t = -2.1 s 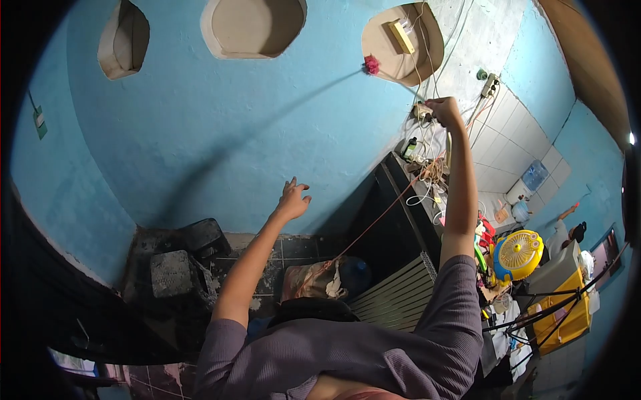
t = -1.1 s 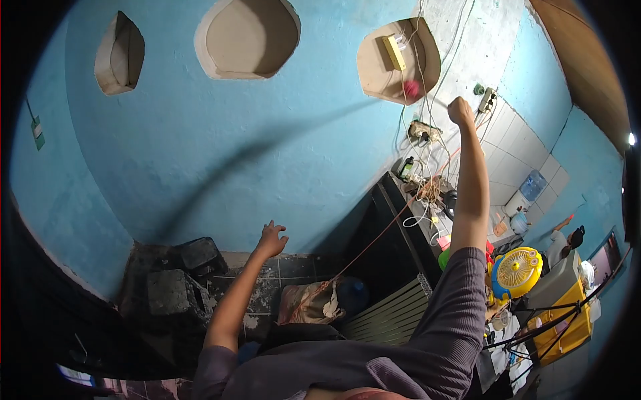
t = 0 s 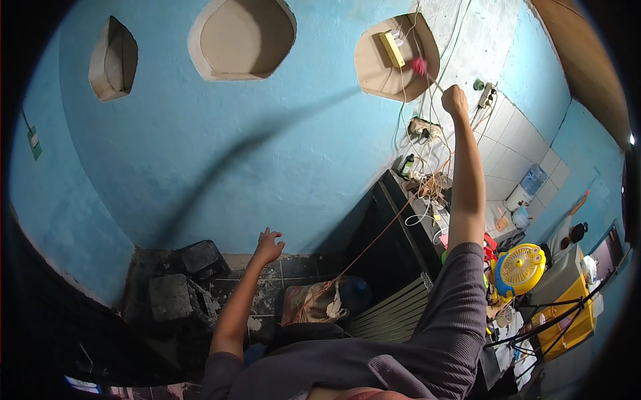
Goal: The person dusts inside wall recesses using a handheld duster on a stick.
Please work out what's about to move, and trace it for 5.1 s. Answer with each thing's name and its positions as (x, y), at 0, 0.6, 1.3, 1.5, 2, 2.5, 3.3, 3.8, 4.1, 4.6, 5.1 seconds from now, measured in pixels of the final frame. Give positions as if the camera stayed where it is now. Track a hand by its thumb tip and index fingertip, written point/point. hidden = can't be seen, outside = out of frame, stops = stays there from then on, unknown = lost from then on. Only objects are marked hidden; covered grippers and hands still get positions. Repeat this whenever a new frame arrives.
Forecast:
pink duster on a stick: (436, 85) (425, 89) (429, 92) (400, 86) (417, 113) (401, 117) (386, 114) (388, 117) (391, 99) (386, 85) (390, 94)
left hand: (284, 243)/(280, 235) (278, 246)/(274, 237) (275, 252)/(271, 245) (278, 254)/(275, 247) (271, 257)/(267, 250) (268, 261)/(264, 255) (273, 262)/(270, 256) (272, 262)/(268, 257) (273, 263)/(269, 257) (264, 268)/(260, 262) (265, 264)/(261, 257)
right hand: (445, 93)/(447, 96) (435, 98)/(436, 97) (439, 111)/(439, 113) (416, 100)/(416, 104) (422, 123)/(423, 123) (398, 126)/(398, 127) (391, 136)/(390, 134) (387, 138)/(387, 134) (395, 120)/(393, 118) (398, 99)/(398, 98) (405, 108)/(406, 107)

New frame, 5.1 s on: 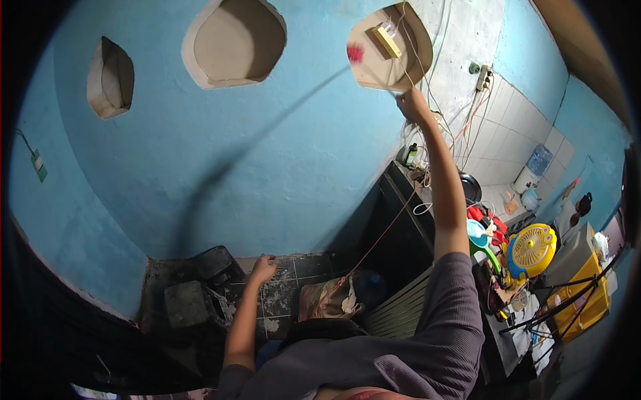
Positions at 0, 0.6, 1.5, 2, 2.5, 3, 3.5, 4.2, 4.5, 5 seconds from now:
pink duster on a stick: (385, 85) (419, 88) (394, 99) (398, 90) (414, 96) (413, 99) (407, 95) (400, 73) (408, 95) (410, 87)
left hand: (276, 263)/(272, 257) (272, 264)/(268, 258) (266, 269)/(262, 264) (263, 275)/(259, 270) (262, 273)/(257, 268) (269, 268)/(265, 263) (265, 269)/(261, 264) (270, 273)/(267, 269) stops
right hand: (401, 97)/(401, 96) (428, 95)/(432, 94) (412, 109)/(412, 110) (416, 99)/(420, 102) (422, 97)/(425, 95) (425, 99)/(427, 100) (425, 97)/(430, 101) (419, 86)/(419, 88) (424, 102)/(428, 103) (428, 101)/(428, 101)

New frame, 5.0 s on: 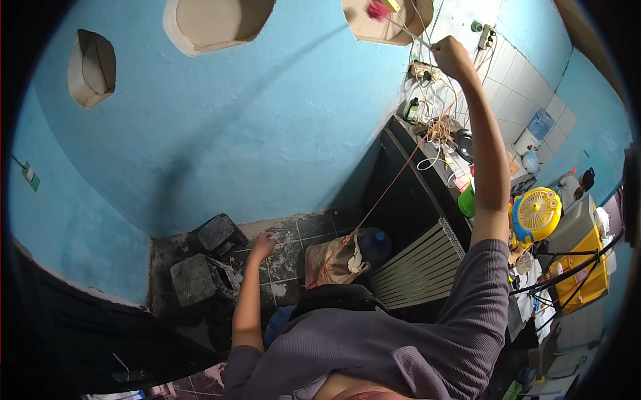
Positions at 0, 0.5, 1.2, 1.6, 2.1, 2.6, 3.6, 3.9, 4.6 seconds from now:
pink duster on a stick: (416, 38) (401, 54) (410, 57) (410, 56) (398, 52) (402, 33) (411, 44) (403, 37) (409, 54)
left hand: (276, 239)/(271, 234) (273, 240)/(269, 235) (272, 242)/(268, 237) (268, 246)/(262, 241) (265, 250)/(260, 245) (264, 248)/(259, 243) (260, 251)/(256, 248) stops
right hand: (436, 52)/(435, 53) (425, 61)/(425, 62) (428, 67)/(429, 70) (423, 63)/(428, 69) (408, 57)/(417, 67) (413, 51)/(415, 54) (424, 65)/(424, 70) (423, 51)/(419, 53) (428, 62)/(429, 66)

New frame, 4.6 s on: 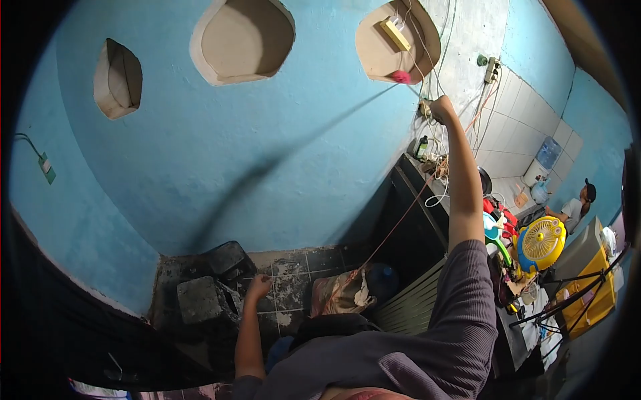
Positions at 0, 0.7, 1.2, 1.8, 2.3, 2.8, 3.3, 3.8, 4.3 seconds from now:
pink duster on a stick: (417, 94) (406, 92) (417, 74) (449, 80) (446, 78) (442, 95) (450, 103) (328, 102) (264, 60)
left hand: (271, 280)/(266, 277) (270, 288)/(266, 284) (271, 287)/(266, 283) (269, 285)/(264, 281) (270, 286)/(264, 284) (274, 285)/(269, 281) (268, 288)/(264, 285) (252, 280)/(249, 277) (206, 282)/(206, 280)
right hand: (434, 101)/(435, 106) (425, 100)/(429, 102) (438, 92)/(435, 93) (463, 91)/(465, 94) (455, 92)/(459, 95) (459, 108)/(461, 106) (469, 125)/(467, 129) (357, 143)/(358, 132) (274, 79)/(278, 80)

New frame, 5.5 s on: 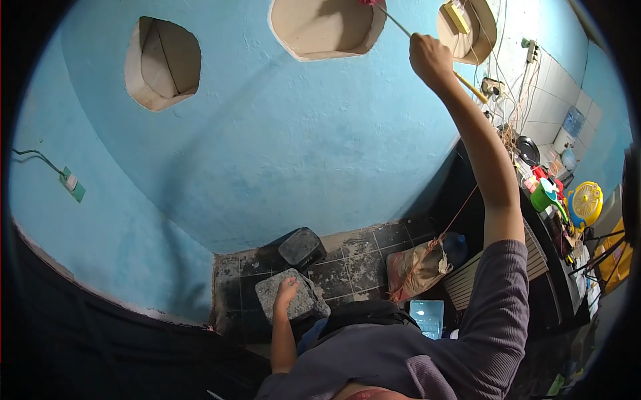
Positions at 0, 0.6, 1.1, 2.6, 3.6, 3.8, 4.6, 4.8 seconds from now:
pink duster on a stick: (405, 30) (379, 72) (345, 61) (336, 37) (384, 56) (371, 74) (386, 84) (415, 61)
right hand: (418, 52)/(417, 55) (398, 79)/(395, 76) (371, 72)/(369, 70) (362, 54)/(362, 58) (407, 87)/(403, 79) (402, 100)/(397, 94) (414, 103)/(410, 103) (424, 91)/(424, 96)

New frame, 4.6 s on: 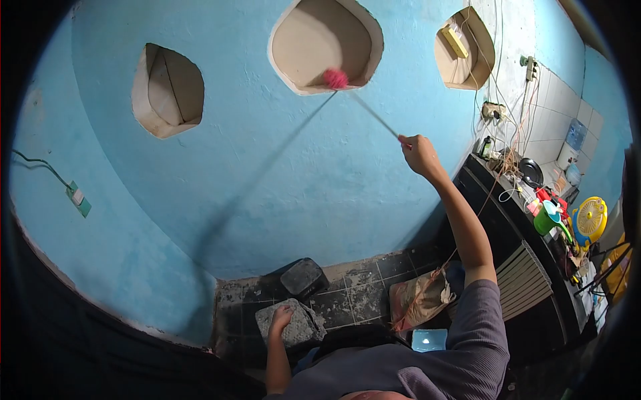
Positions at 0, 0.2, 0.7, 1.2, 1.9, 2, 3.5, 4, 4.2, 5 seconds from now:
pink duster on a stick: (381, 120) (408, 94) (381, 116) (347, 109) (378, 76) (360, 108) (242, 197) (169, 92) (174, 137) (158, 107)
left hand: (292, 310)/(288, 306) (295, 309)/(291, 306) (295, 309)/(292, 305) (293, 314)/(290, 312) (289, 317)/(287, 315) (292, 320)/(289, 318) (239, 324)/(235, 319) (196, 310)/(195, 308) (194, 313)/(194, 312) (203, 314)/(202, 312)
right hand: (408, 139)/(405, 138) (418, 125)/(418, 130) (399, 129)/(397, 128) (361, 116)/(365, 116) (391, 88)/(392, 90) (379, 111)/(379, 114) (300, 240)/(296, 229) (189, 110)/(187, 103) (192, 132)/(191, 130) (177, 113)/(176, 109)

